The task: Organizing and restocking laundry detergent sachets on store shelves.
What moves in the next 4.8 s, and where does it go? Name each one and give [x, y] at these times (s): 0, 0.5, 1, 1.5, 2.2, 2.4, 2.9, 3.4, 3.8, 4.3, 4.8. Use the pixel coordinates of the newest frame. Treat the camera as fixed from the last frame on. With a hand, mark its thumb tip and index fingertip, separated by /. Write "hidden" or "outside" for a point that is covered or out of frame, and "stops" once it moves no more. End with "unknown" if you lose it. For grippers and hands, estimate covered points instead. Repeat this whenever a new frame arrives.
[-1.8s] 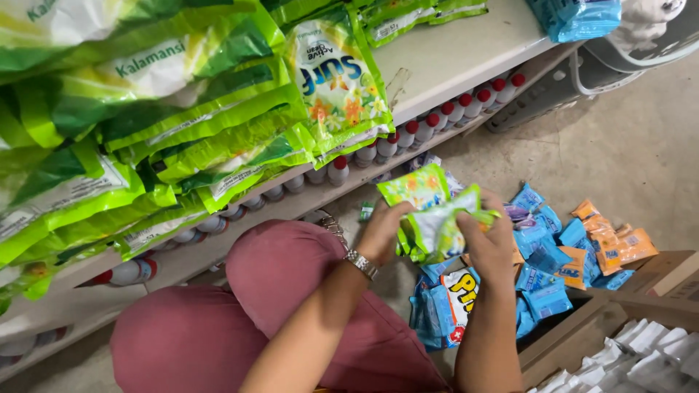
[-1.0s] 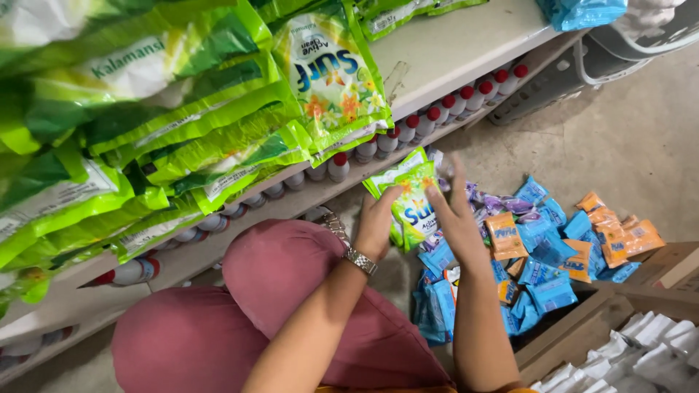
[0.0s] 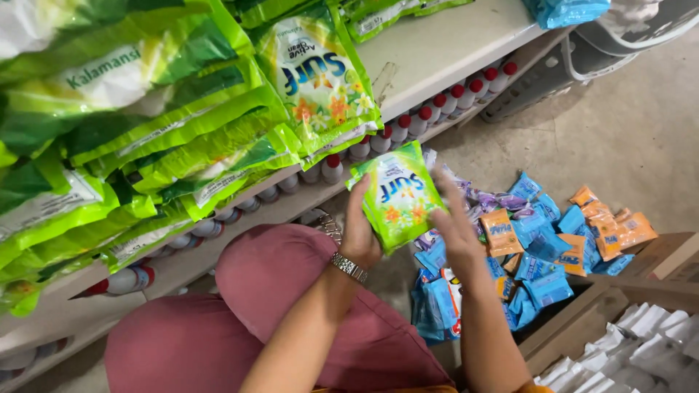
bunch of green Surf sachets: [398, 195] [413, 204] [428, 124] [301, 61] [319, 61] [319, 61] [319, 61] [319, 61] [319, 61] [319, 61] hidden
bunch of green Surf sachets: hidden hidden hidden hidden outside outside outside outside outside [557, 68] [392, 29]
left hand: [362, 175]/[398, 171] [418, 209]/[386, 174] [449, 218]/[435, 142] [338, 209]/[331, 138] [430, 225]/[448, 188] [454, 218]/[469, 189] [488, 52]/[458, 3] [452, 34]/[416, 0] [475, 7]/outside [523, 117]/[485, 70] [435, 210]/[328, 141]
right hand: [436, 211]/[444, 171] [443, 198]/[423, 194] [464, 126]/[442, 80] [318, 30]/[316, 13] outside outside outside outside outside [555, 79]/[524, 54] [425, 7]/outside

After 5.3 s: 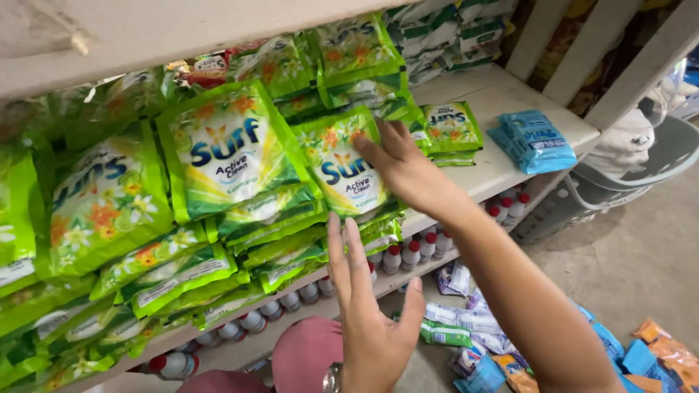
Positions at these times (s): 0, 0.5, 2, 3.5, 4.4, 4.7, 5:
bunch of green Surf sachets: [344, 164] [363, 169] [363, 169] hidden hidden hidden hidden
bunch of green Surf sachets: [450, 129] [442, 132] [464, 138] [357, 134] stops
stack of blue Perla packs: [534, 141] [534, 141] [534, 141] [534, 141] [541, 144] [509, 158] [486, 164]
left hand: [414, 282]/[346, 222] [417, 299]/[379, 247] [429, 279]/[389, 223] [409, 287]/[397, 260] [548, 270]/[546, 237] [515, 211]/[500, 178] [495, 206]/[471, 178]
right hand: [364, 158]/[363, 123] [442, 125]/[436, 111] [508, 132]/[491, 74] [378, 214]/[372, 173] [534, 162]/[573, 139] [507, 179]/[530, 155] [487, 183]/[509, 157]

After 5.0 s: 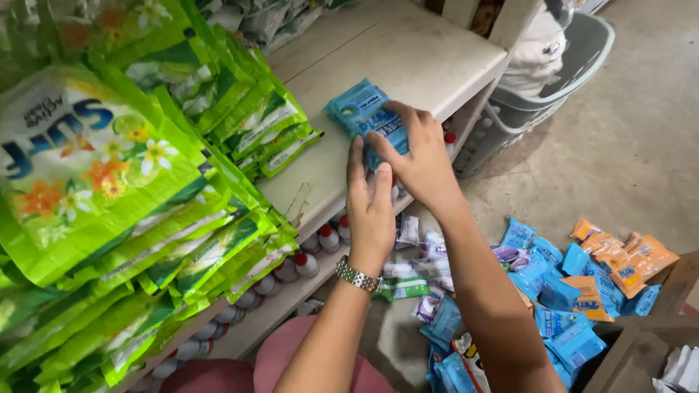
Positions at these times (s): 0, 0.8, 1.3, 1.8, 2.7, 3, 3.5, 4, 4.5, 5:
stack of blue Perla packs: [369, 118] [368, 132] [375, 133] [314, 184] [332, 172] [325, 168] [297, 166] [303, 165] stops
left hand: [387, 166]/[359, 137] [385, 195]/[364, 167] [402, 210]/[368, 159] [380, 253]/[310, 211] [393, 250]/[359, 203] [382, 242]/[333, 199] [359, 232]/[298, 194] [468, 289]/[460, 264] [452, 297]/[450, 282] [448, 299]/[439, 281]
right hand: [375, 140]/[394, 102] [399, 140]/[392, 116] [404, 141]/[401, 113] [346, 189]/[337, 164] [346, 143]/[328, 139] [333, 139]/[318, 129] [343, 177]/[311, 147] [459, 307]/[453, 297] [432, 320]/[460, 304] [431, 312]/[468, 299]

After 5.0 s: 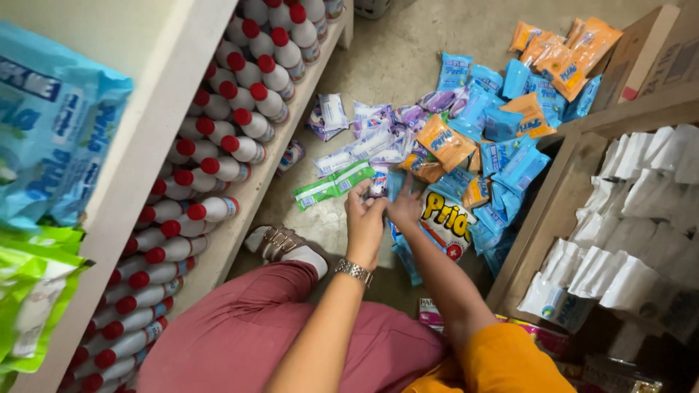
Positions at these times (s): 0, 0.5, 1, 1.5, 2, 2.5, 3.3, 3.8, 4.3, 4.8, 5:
blue Perla soap pack: [395, 188] [416, 191] [362, 180] outside outside outside hidden hidden hidden outside outside
blue Perla soap pack: [419, 253] [419, 253] [419, 253] [419, 253] [419, 253] [419, 253] [407, 239] [407, 243] [406, 241] [425, 159] [359, 118]
left hand: [383, 199]/[370, 181] [386, 190]/[360, 180] [375, 206]/[346, 173] [111, 211]/[49, 132] outside [32, 174]/outside [387, 242]/[386, 222] [394, 255]/[390, 231] [387, 251]/[376, 212] [396, 192]/[370, 165] [312, 207]/[227, 130]
right hand: [382, 199]/[414, 173] [406, 218]/[407, 185] [410, 174]/[415, 132] [186, 95]/[148, 19] [65, 113]/[0, 53] [105, 135]/[1, 62] [404, 248]/[411, 223] [405, 261]/[419, 227] [420, 242]/[406, 234] [436, 188]/[438, 162] [388, 142]/[396, 73]

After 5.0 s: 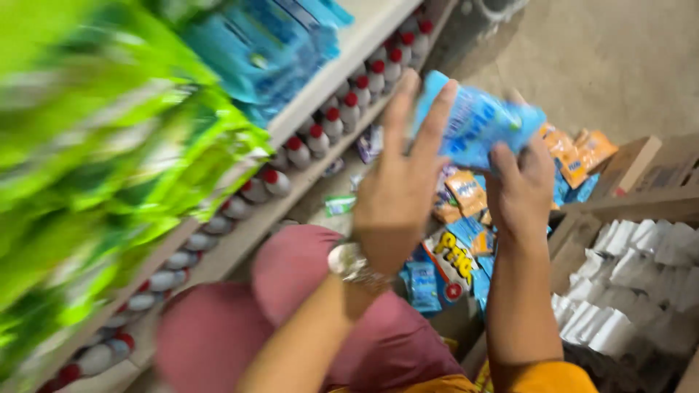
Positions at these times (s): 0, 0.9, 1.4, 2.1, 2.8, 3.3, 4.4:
blue Perla soap pack: [475, 126] [275, 20] [239, 67] stops
blue Perla soap pack: [498, 176] [498, 176] [507, 169] [521, 158] [506, 166] [511, 164] [477, 110]
left hand: [448, 166]/[443, 91] [318, 119]/[299, 70] [466, 161]/[482, 133] [467, 213]/[470, 205] [485, 187]/[482, 170] [504, 186]/[486, 172] [450, 144]/[435, 88]
right hand: [498, 143]/[509, 104] outside [502, 130]/[488, 119] [487, 183]/[504, 162] [496, 197]/[502, 194] [497, 188]/[496, 187] [477, 153]/[497, 120]

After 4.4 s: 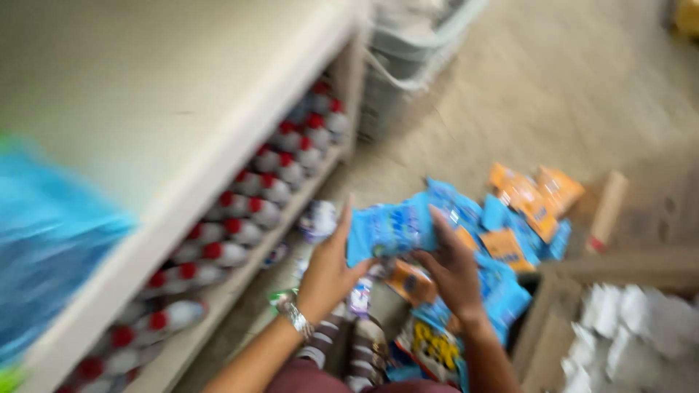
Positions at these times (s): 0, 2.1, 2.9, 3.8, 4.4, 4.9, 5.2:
blue Perla soap pack: [391, 229] hidden hidden hidden hidden outside outside
blue Perla soap pack: hidden [477, 301] [380, 326] [363, 326] [310, 283] [320, 291] [283, 325]
blue Perla soap pack: [509, 316] [509, 316] [509, 316] [493, 327] [462, 291] [454, 282] [462, 292]
left hand: [375, 260]/[345, 194] [269, 254]/[281, 225] [381, 309]/[382, 316] [355, 292]/[362, 292] [296, 272]/[304, 263] [272, 316]/[278, 257] outside/[206, 313]
right hand: [416, 256]/[433, 212] [489, 291]/[491, 289] [467, 331]/[473, 309] [527, 347]/[513, 316] [483, 329]/[471, 316] [422, 321]/[449, 308] [469, 309]/[479, 292]

